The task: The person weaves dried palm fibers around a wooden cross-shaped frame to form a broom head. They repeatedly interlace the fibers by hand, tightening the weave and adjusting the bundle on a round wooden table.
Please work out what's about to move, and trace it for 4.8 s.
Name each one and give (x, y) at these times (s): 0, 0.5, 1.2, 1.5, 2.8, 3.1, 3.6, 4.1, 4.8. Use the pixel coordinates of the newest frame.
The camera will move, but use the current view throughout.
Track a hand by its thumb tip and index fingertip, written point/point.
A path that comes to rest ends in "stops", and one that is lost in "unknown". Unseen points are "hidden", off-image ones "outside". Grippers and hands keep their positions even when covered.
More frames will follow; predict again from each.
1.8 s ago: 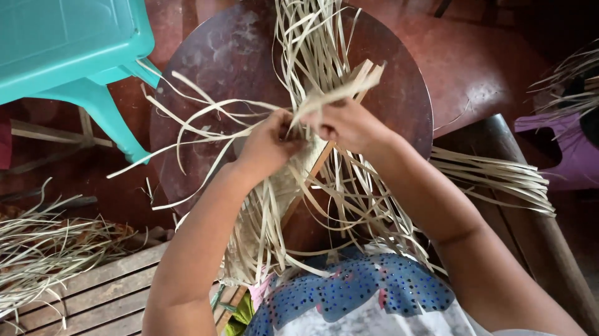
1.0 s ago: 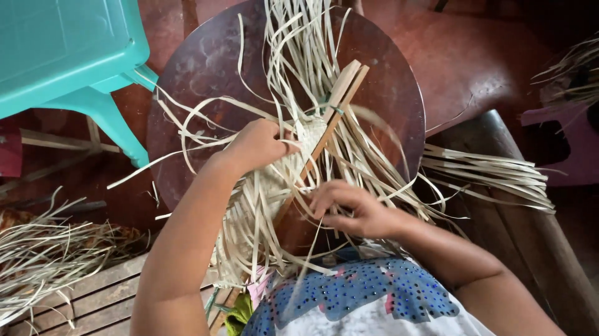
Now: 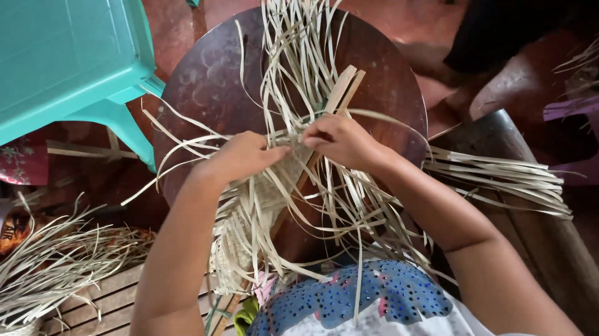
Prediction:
left hand: (289, 154)/(264, 170) (296, 158)/(292, 158) (292, 153)/(288, 156) (282, 163)/(269, 167) (256, 164)/(258, 167) (271, 170)/(268, 172) (290, 152)/(266, 136) (291, 154)/(284, 105) (297, 137)/(287, 95)
right hand: (305, 144)/(306, 141) (296, 131)/(291, 130) (296, 150)/(310, 156) (296, 147)/(298, 146) (304, 157)/(311, 144) (299, 144)/(316, 135) (293, 139)/(314, 138) (288, 149)/(289, 147) (288, 143)/(305, 139)

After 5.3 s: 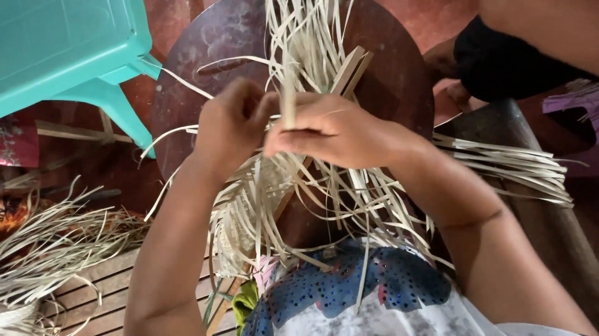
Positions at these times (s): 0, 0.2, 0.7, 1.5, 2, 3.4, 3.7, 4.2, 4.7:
woven palm fiber bundle on wooden frame: (288, 161) (294, 146) (280, 157) (277, 167) (279, 168) (284, 165) (281, 165) (276, 162) (270, 159)
left hand: (278, 100)/(265, 103) (263, 144)/(259, 140) (171, 235)/(185, 227) (272, 149)/(266, 155) (269, 149)/(269, 152) (269, 146)/(273, 150) (270, 145)/(276, 148) (261, 147)/(265, 148) (263, 146)/(268, 148)
right hand: (275, 141)/(268, 150) (204, 192)/(179, 187) (294, 131)/(286, 133) (282, 133)/(275, 128) (266, 136)/(276, 136) (292, 158)/(287, 157) (282, 164)/(290, 155) (282, 147)/(276, 150) (274, 148)/(274, 152)

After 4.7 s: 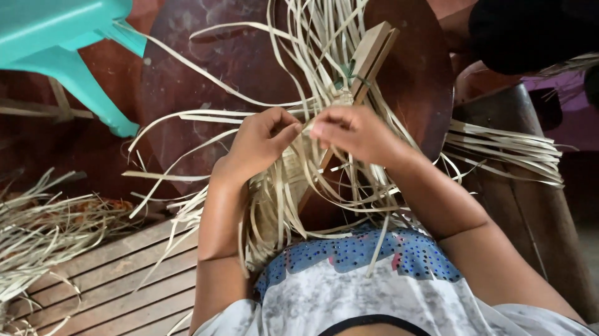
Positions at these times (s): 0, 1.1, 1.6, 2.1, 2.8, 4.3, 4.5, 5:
woven palm fiber bundle on wooden frame: (306, 145) (306, 138) (297, 141) (298, 136) (304, 138) (318, 130) (319, 134) (318, 143)
left hand: (297, 131)/(300, 132) (294, 126)/(291, 135) (294, 124)/(295, 131) (297, 121)/(295, 127) (301, 122)/(288, 134) (311, 121)/(303, 137) (307, 121)/(308, 136) (311, 123)/(315, 133)
right hand: (314, 134)/(310, 137) (289, 106)/(300, 112) (304, 151)/(301, 146) (339, 191)/(324, 196) (302, 85)/(297, 98) (319, 97)/(315, 93) (316, 99)/(309, 89) (317, 127)/(316, 127)

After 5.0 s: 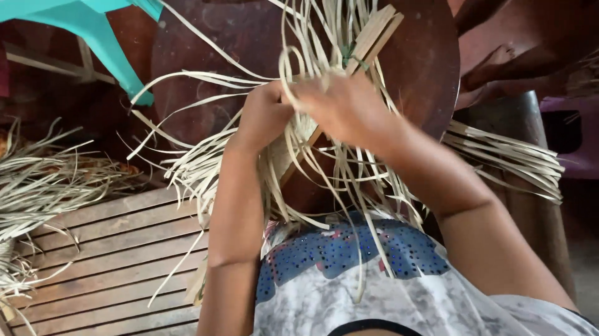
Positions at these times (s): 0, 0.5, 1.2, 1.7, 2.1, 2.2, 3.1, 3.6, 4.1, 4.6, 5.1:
woven palm fiber bundle on wooden frame: (305, 117) (302, 116) (306, 112) (311, 107) (315, 108) (315, 106) (316, 108) (314, 114) (316, 111) (315, 110) (321, 107)
left hand: (302, 96)/(305, 107) (301, 94)/(295, 103) (308, 96)/(292, 109) (308, 94)/(293, 104) (315, 96)/(307, 102) (315, 93)/(309, 99) (316, 94)/(310, 104) (316, 95)/(307, 105) (316, 96)/(301, 108) (316, 92)/(304, 105) (325, 94)/(312, 104)
right hand: (305, 99)/(304, 99) (333, 116)/(313, 121) (320, 99)/(322, 110) (330, 8)/(326, 25) (316, 75)/(316, 73) (316, 72)/(320, 74) (332, 80)/(324, 64) (333, 87)/(330, 79) (330, 47)/(344, 31) (317, 118)/(324, 89) (359, 124)/(354, 125)

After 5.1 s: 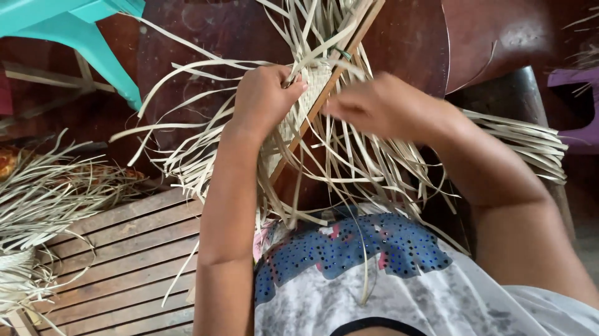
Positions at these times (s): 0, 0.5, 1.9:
right hand: (339, 120)/(335, 121) (309, 71)/(306, 71) (314, 68)/(318, 70)

